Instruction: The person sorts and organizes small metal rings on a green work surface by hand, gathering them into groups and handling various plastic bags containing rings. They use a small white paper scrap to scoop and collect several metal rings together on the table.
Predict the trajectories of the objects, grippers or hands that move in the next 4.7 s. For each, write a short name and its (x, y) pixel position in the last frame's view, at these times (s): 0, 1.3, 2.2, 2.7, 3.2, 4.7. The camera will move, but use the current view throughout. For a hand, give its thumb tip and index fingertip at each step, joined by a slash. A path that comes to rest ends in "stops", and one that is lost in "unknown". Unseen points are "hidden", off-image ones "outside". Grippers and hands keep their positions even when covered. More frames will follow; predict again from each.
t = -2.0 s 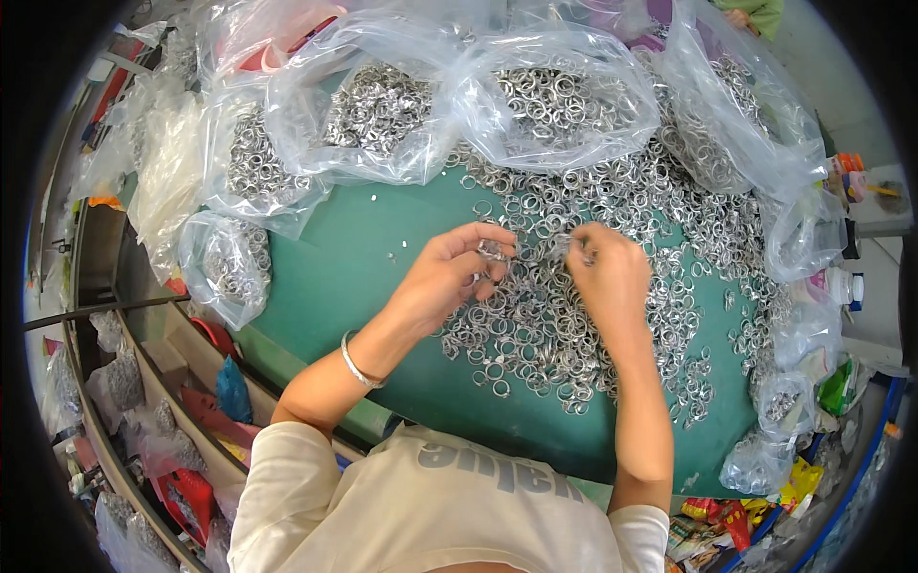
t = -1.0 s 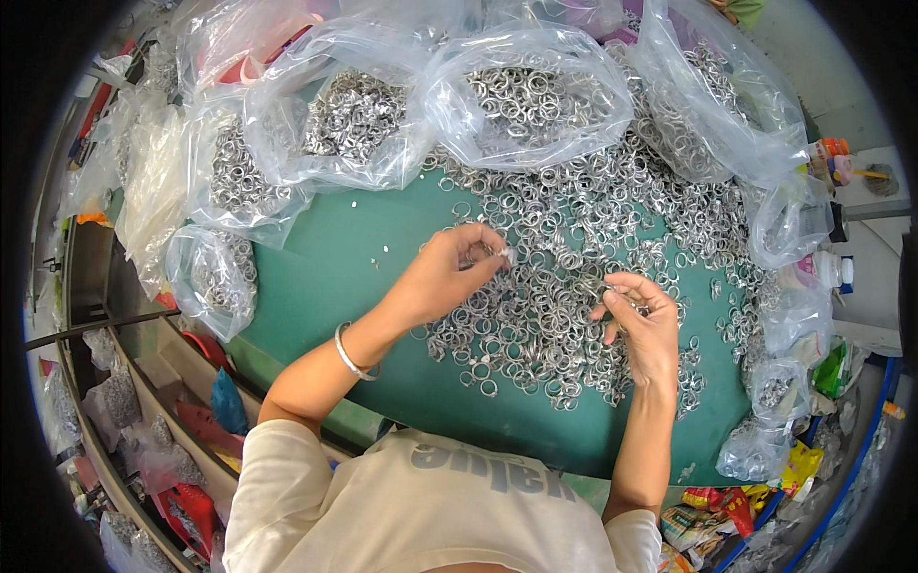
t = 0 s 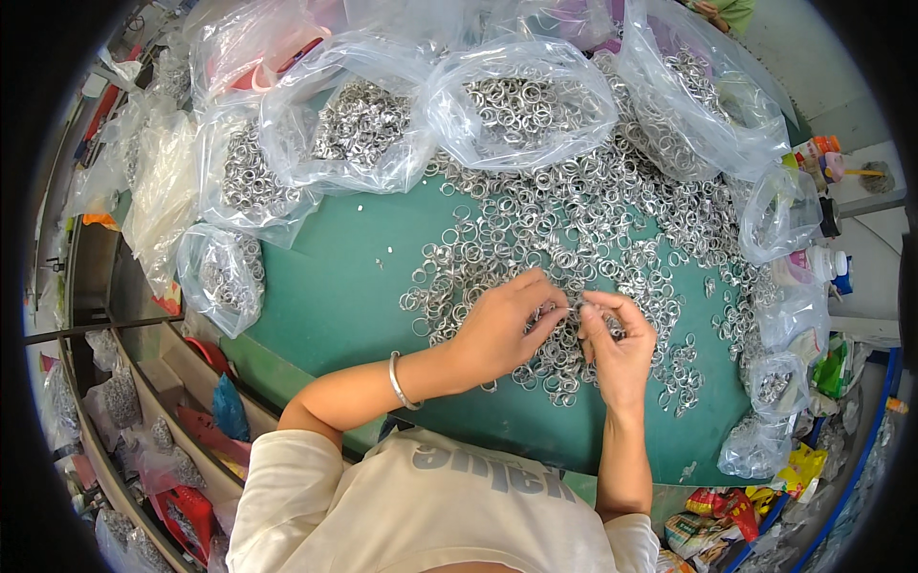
handful of silver metal rings: (541, 312) (523, 298) (534, 317) (528, 326) (522, 319) (504, 333)
small bunch of silver metal rings: (605, 321) (605, 318) (592, 332) (583, 346) (581, 351) (582, 354)
left hand: (558, 319)/(564, 306) (555, 306)/(552, 307) (545, 297)/(555, 304) (553, 344)/(561, 310) (549, 339)/(550, 320) (538, 338)/(531, 327)
right hand: (585, 307)/(583, 294) (577, 297)/(568, 298) (568, 315)/(561, 294) (591, 300)/(564, 321) (575, 311)/(559, 313) (553, 341)/(555, 324)

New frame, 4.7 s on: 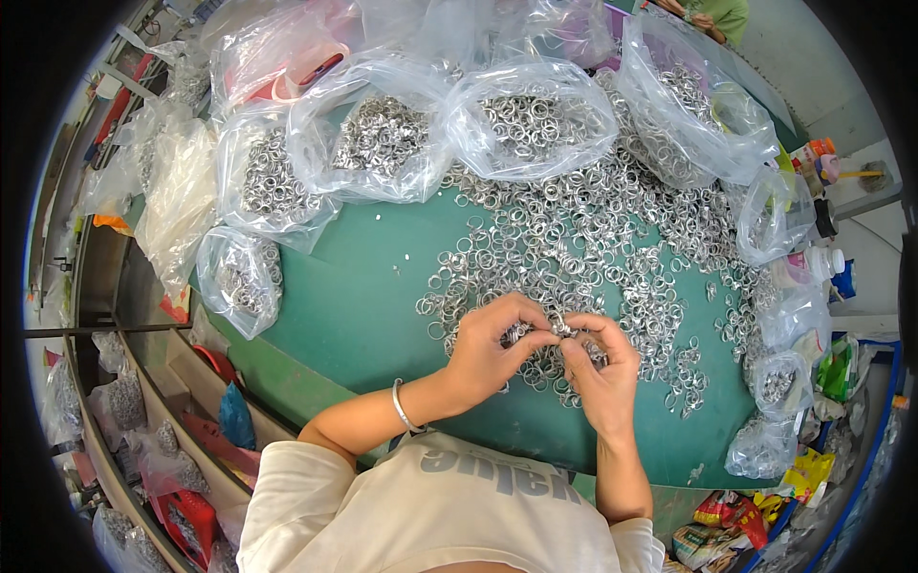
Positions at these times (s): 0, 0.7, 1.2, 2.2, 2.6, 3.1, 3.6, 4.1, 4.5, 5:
handful of silver metal rings: (516, 334) (521, 338) (520, 341) (516, 263) (518, 257) (498, 259) (519, 268) (540, 276) (515, 277) (495, 275)
small bunch of silver metal rings: (591, 352) (596, 366) (596, 374) (627, 333) (579, 275) (592, 260) (593, 247) (606, 291) (624, 323) (581, 360)
left hand: (549, 338)/(542, 327) (555, 344)/(550, 337) (555, 345)/(550, 344) (534, 267)/(536, 256) (534, 254)/(535, 249) (519, 244)/(528, 242) (504, 229)/(506, 222) (560, 279)/(562, 266) (533, 273)/(545, 265) (509, 313)/(512, 296)
right hand: (563, 341)/(564, 324) (578, 338)/(575, 333) (578, 342)/(569, 339) (633, 298)/(620, 294) (569, 277)/(583, 256) (582, 255)/(587, 238) (583, 241)/(589, 242) (579, 281)/(584, 269) (623, 287)/(616, 291) (569, 344)/(572, 325)

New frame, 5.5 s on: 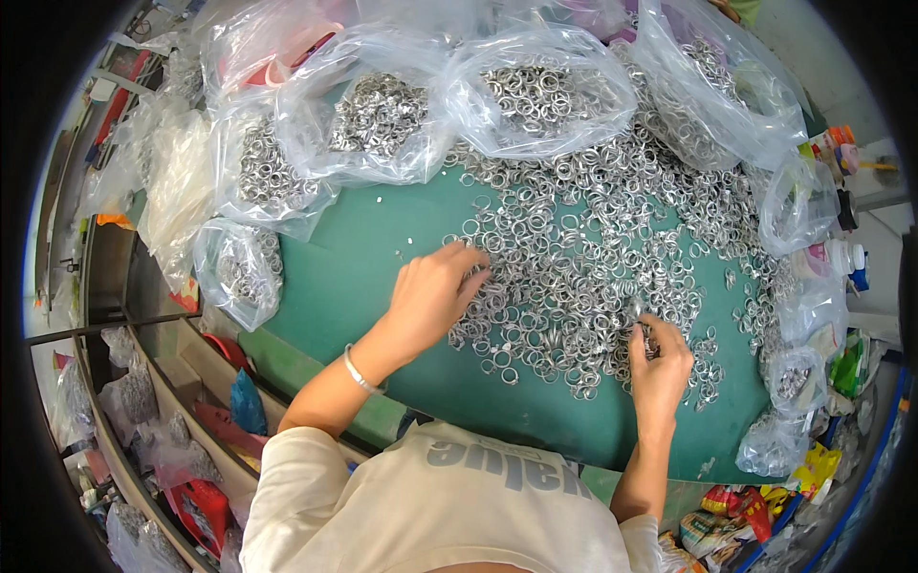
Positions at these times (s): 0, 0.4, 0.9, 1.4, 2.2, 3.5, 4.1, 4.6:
handful of silver metal rings: (482, 257) (465, 255) (416, 288) hidden hidden (539, 328) (530, 333) (608, 319)
small bunch of silver metal rings: (650, 344) (564, 325) (603, 335) (599, 356) hidden (644, 385) (666, 382) (664, 401)
left hand: (487, 283)/(487, 272) (491, 254)/(489, 259) (429, 254)/(432, 259) (483, 309)/(492, 291) (446, 335)/(462, 325) (558, 335)/(563, 328) (558, 337)/(566, 337) (619, 325)/(627, 313)
right hand: (638, 330)/(644, 320) (551, 316)/(556, 301) (606, 298)/(605, 318) (600, 330)/(590, 325) (605, 366)/(607, 350) (625, 364)/(628, 359) (643, 361)/(650, 350) (671, 387)/(668, 369)

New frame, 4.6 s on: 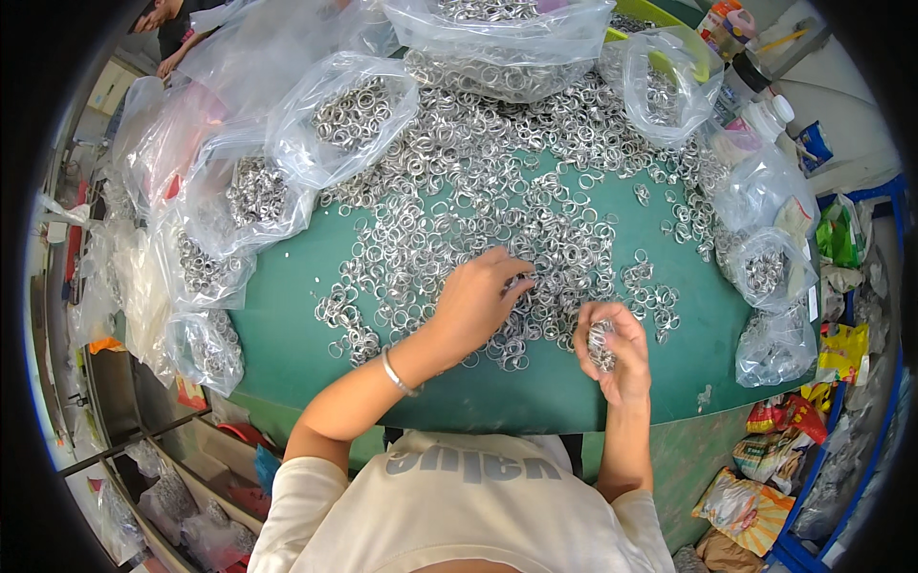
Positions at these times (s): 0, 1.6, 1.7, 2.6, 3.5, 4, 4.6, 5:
handful of silver metal rings: (512, 284) (496, 313) (498, 312) (533, 311) (516, 362) (527, 386) (523, 395) (534, 372)
small bunch of silver metal rings: (601, 345) (582, 320) (582, 321) (631, 315) (622, 346) (608, 362) (678, 328) (652, 343)
left hand: (527, 285)/(530, 271) (520, 315)/(537, 308) (526, 317)/(539, 309) (553, 299)/(561, 289) (532, 340)/(547, 336) (550, 369)/(562, 371) (551, 379)/(558, 373) (560, 367)/(569, 353)
right hand: (603, 328)/(593, 311) (576, 323)/(579, 306) (576, 322)/(579, 305) (619, 307)/(628, 300) (599, 329)/(596, 330) (583, 346)/(585, 346) (671, 315)/(674, 315) (641, 316)/(649, 314)

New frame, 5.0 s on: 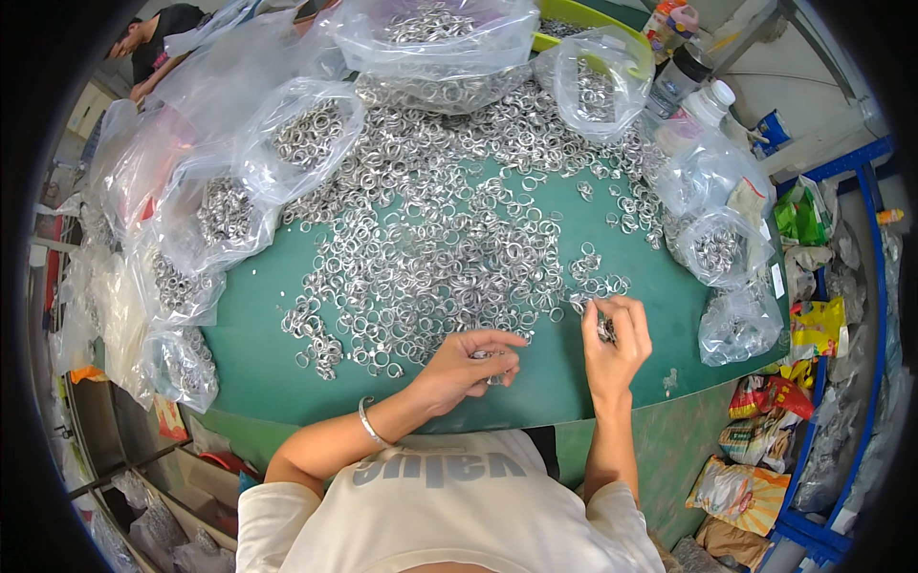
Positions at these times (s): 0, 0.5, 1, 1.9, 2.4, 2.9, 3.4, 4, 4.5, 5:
handful of silver metal rings: (491, 367) (477, 370) (471, 403) (434, 405) (422, 426) (417, 430) (402, 414) (371, 390) (271, 318) hidden
small bunch of silver metal rings: (605, 328) (538, 348) (468, 398) hidden hidden hidden hidden hidden hidden hidden
loose pile of silver metal rings: (442, 269) (442, 269) (442, 269) (442, 269) (437, 255) stops
left hand: (515, 359)/(524, 345) (490, 335)/(511, 344) (464, 365)/(491, 372) (428, 369)/(462, 375) (422, 396)/(450, 403) (427, 404)/(445, 411) (407, 383)/(424, 388) (367, 357)/(387, 359) (252, 288)/(261, 278) (243, 188)/(233, 178)
right hand: (592, 303)/(599, 300) (542, 329)/(527, 312) (441, 405)/(440, 391) (462, 364)/(451, 343) (449, 349)/(444, 326) (407, 338)/(395, 320) (381, 320)/(362, 296) (427, 336)/(417, 329) (441, 334)/(434, 328) (438, 336)/(430, 331)

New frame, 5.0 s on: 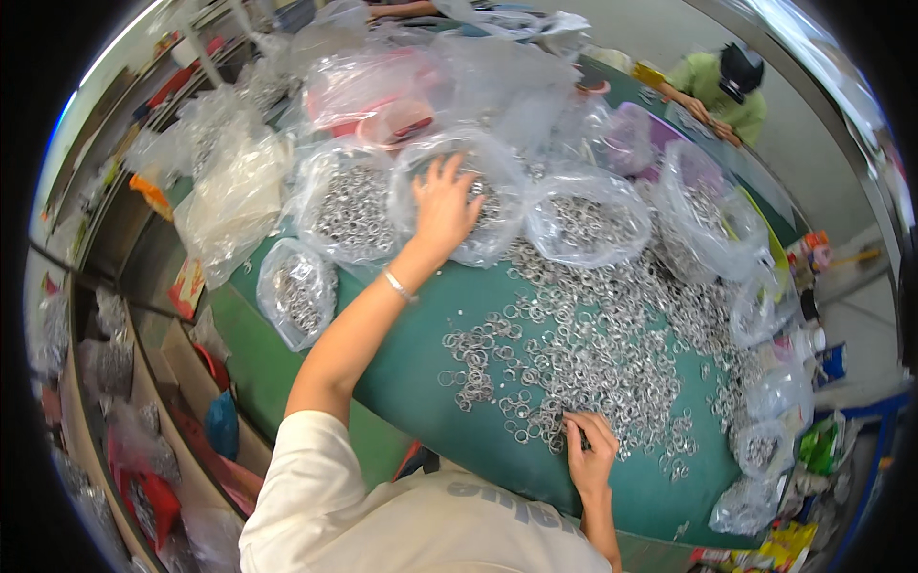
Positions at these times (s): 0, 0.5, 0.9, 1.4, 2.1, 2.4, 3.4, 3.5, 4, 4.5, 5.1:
loose pile of silver metal rings: (591, 361) (591, 361) (586, 372) (588, 381) (591, 385) (594, 389) (592, 397) stops
left hand: (476, 196)/(471, 180) (561, 347)/(580, 332) (587, 423)/(618, 385) (607, 351)/(621, 322) (563, 433)/(592, 408) (568, 417)/(595, 380) (599, 358)/(616, 346) (600, 358)/(618, 346) (611, 360)/(624, 348) (596, 347)/(610, 339) (600, 353)/(604, 348)
right hand: (570, 423)/(569, 416) (625, 438)/(631, 429) (619, 419)/(640, 391) (637, 402)/(652, 379) (617, 433)/(626, 403) (657, 392)/(660, 383) (652, 367)/(652, 365) (635, 366)/(641, 366) (644, 365)/(651, 365) (632, 369)/(640, 366) (663, 387)/(667, 379)

